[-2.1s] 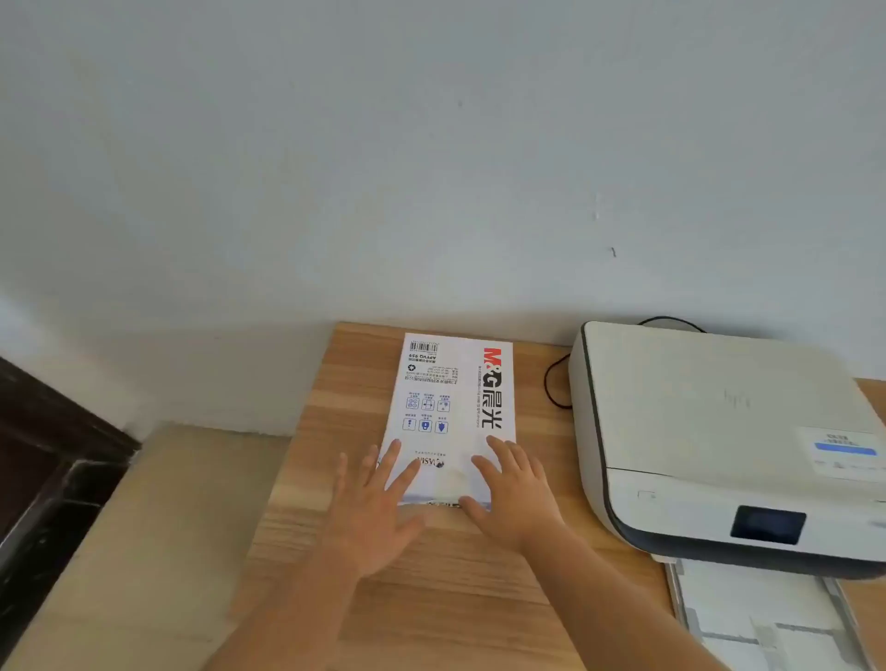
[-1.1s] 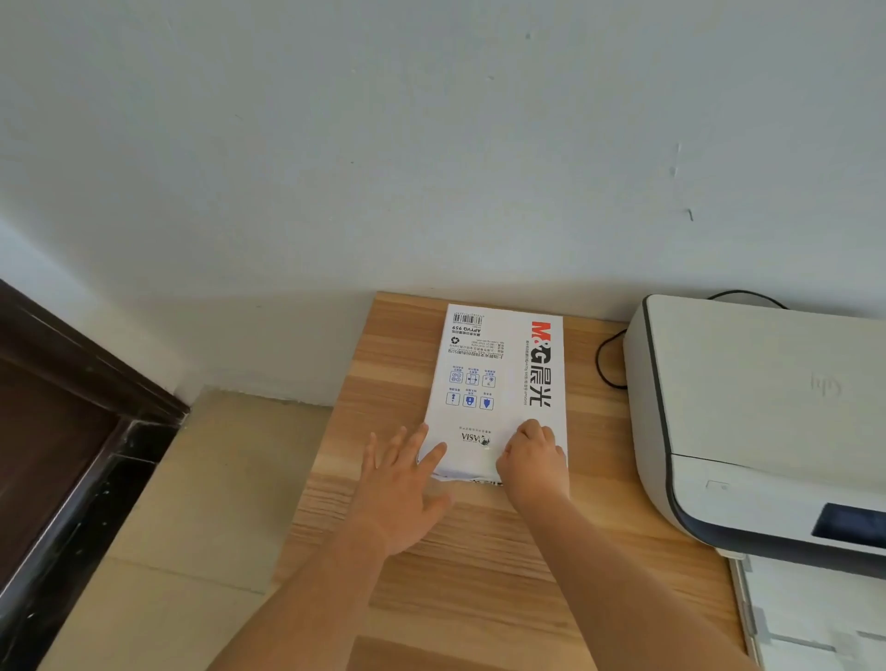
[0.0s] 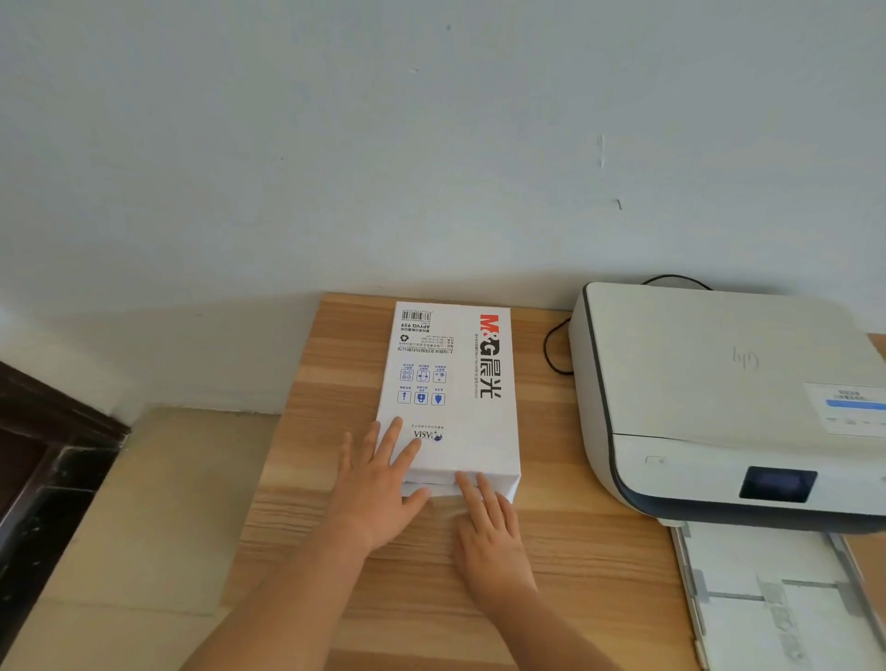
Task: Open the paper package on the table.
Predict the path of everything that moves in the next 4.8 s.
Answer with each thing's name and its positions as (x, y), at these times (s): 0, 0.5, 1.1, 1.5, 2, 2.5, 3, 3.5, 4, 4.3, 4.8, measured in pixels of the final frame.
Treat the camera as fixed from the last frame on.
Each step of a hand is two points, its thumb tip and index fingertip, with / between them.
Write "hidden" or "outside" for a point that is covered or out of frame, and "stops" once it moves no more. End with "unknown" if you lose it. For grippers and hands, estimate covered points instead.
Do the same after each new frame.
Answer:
left hand: (431, 482)/(417, 430) (439, 467)/(423, 415) (431, 494)/(423, 426) (423, 505)/(422, 441) (439, 457)/(435, 461) (451, 426)/(442, 436) (447, 431)/(434, 407) (436, 525)/(424, 496) (448, 467)/(439, 446) (427, 468)/(431, 452) (427, 458)/(429, 448)
right hand: (463, 536)/(461, 542) (485, 486)/(514, 443) (521, 500)/(547, 457) (519, 499)/(547, 459) (485, 493)/(500, 450) (471, 501)/(477, 445) (469, 446)/(473, 437) (470, 440)/(478, 424) stops

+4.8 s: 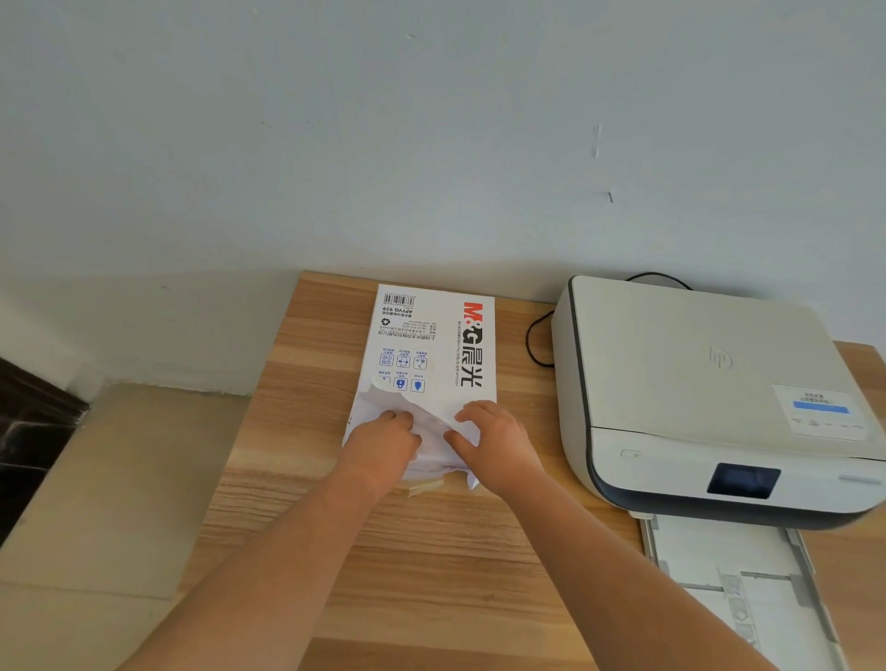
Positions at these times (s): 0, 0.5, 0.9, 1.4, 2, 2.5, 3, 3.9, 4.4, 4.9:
stack of white paper sheets: hidden hidden (426, 466) (420, 496) (422, 507) (416, 517) (417, 516) (416, 550) (419, 598) (409, 669)
left hand: (404, 445)/(407, 435) (389, 449)/(408, 431) (357, 516)/(384, 490) (365, 563)/(392, 537) (379, 503)/(367, 462) (357, 514)/(353, 479) (360, 518)/(361, 485) (365, 546)/(354, 518) (354, 599)/(345, 585) (322, 661)/(324, 660)
right hand: (449, 430)/(456, 415) (448, 432)/(457, 417) (449, 462)/(453, 426) (473, 467)/(495, 444) (480, 515)/(496, 496) (485, 549)/(500, 512) (478, 516)/(482, 494) (481, 575)/(485, 548) (501, 618)/(499, 591) (504, 668)/outside

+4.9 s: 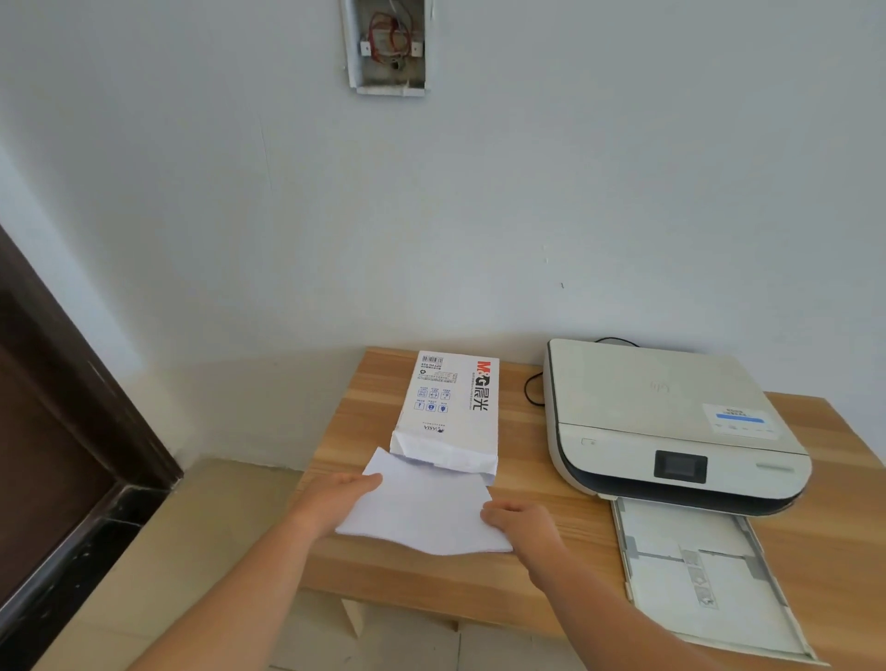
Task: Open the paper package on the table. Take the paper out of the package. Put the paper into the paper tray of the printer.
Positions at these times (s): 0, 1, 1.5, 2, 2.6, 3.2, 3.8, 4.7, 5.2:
stack of white paper sheets: (426, 502) (449, 440) (502, 441) (627, 461) (701, 467) (747, 487) (774, 490) (769, 589) (759, 624)
left hand: (382, 479)/(380, 495) (386, 458)/(386, 435) (439, 464)/(439, 437) (565, 487)/(559, 459) (641, 482)/(634, 456) (696, 504)/(683, 480) (731, 507)/(715, 484) (725, 603)/(705, 580) (723, 654)/(702, 630)
right hand: (483, 516)/(481, 516) (523, 474)/(526, 442) (578, 480)/(577, 446) (718, 496)/(706, 458) (797, 509)/(786, 475) (836, 523)/(820, 489) (856, 518)/(840, 489) (855, 627)/(836, 601) (850, 670)/(829, 638)

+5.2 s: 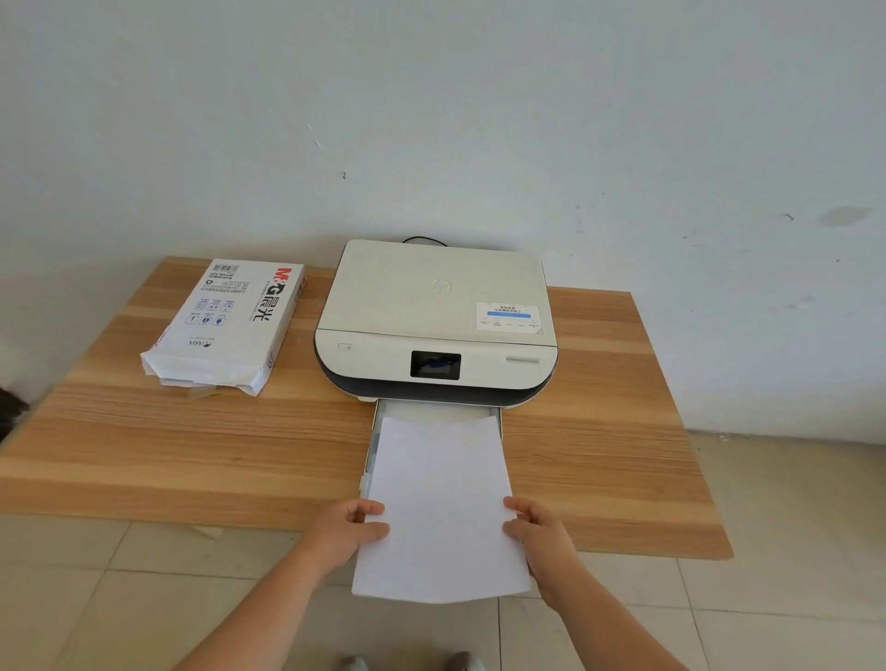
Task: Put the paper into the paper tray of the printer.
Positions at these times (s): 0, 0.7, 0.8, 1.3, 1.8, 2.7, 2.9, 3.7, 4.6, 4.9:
stack of white paper sheets: (440, 502) (436, 502) (436, 500) (436, 468) (438, 455) stops
left hand: (389, 532)/(384, 513) (373, 543)/(375, 522) (374, 536)/(376, 515) (376, 493)/(380, 479) (372, 473)/(382, 456) (378, 459)/(382, 443) (377, 456)/(380, 444) (394, 444)/(390, 424) (399, 502)/(414, 455) (398, 503)/(414, 458)
right hand: (509, 531)/(503, 507) (498, 543)/(497, 521) (501, 538)/(497, 518) (496, 501)/(492, 485) (499, 477)/(491, 459) (502, 458)/(494, 443) (501, 455)/(495, 443) (483, 450)/(484, 437) (468, 507)/(458, 455) (468, 509)/(458, 456)

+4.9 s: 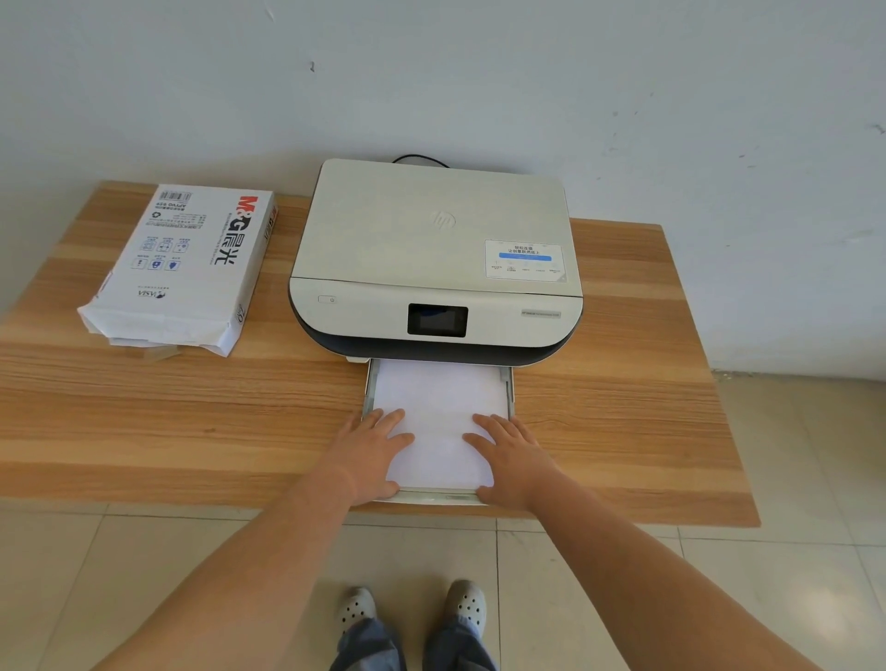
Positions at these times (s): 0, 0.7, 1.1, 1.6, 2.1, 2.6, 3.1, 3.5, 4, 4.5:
left hand: (398, 481)/(414, 428) (394, 481)/(413, 429) (391, 480)/(412, 431) (390, 480)/(415, 430) (391, 478)/(416, 427) (391, 478)/(417, 427) (400, 459)/(413, 415) (400, 459)/(413, 415) (402, 460)/(417, 415) (368, 408)/(357, 405)
right hand: (477, 485)/(464, 426) (475, 479)/(465, 424) (474, 484)/(461, 428) (475, 476)/(465, 425) (474, 475)/(464, 422) (467, 476)/(458, 422) (466, 469)/(459, 420) (467, 469)/(458, 420) (466, 466)/(459, 419) (527, 412)/(524, 426)

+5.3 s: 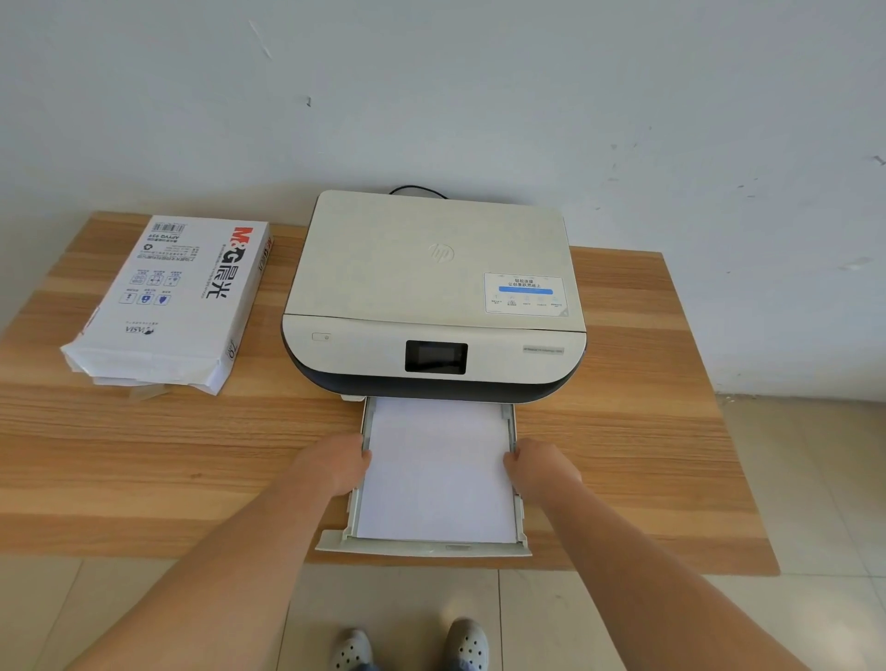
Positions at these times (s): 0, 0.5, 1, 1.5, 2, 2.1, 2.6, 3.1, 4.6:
left hand: (371, 444)/(360, 456) (366, 440)/(360, 455) (369, 438)/(364, 449) (367, 438)/(364, 453) (368, 435)/(365, 449) (368, 435)/(365, 446) (370, 435)/(366, 438) (378, 438)/(365, 441) (398, 543)/(385, 467)
right hand: (517, 451)/(516, 463) (519, 453)/(514, 461) (516, 452)/(513, 462) (517, 453)/(513, 461) (518, 450)/(513, 459) (520, 455)/(514, 461) (526, 463)/(517, 462) (506, 448)/(518, 454) (465, 549)/(478, 481)

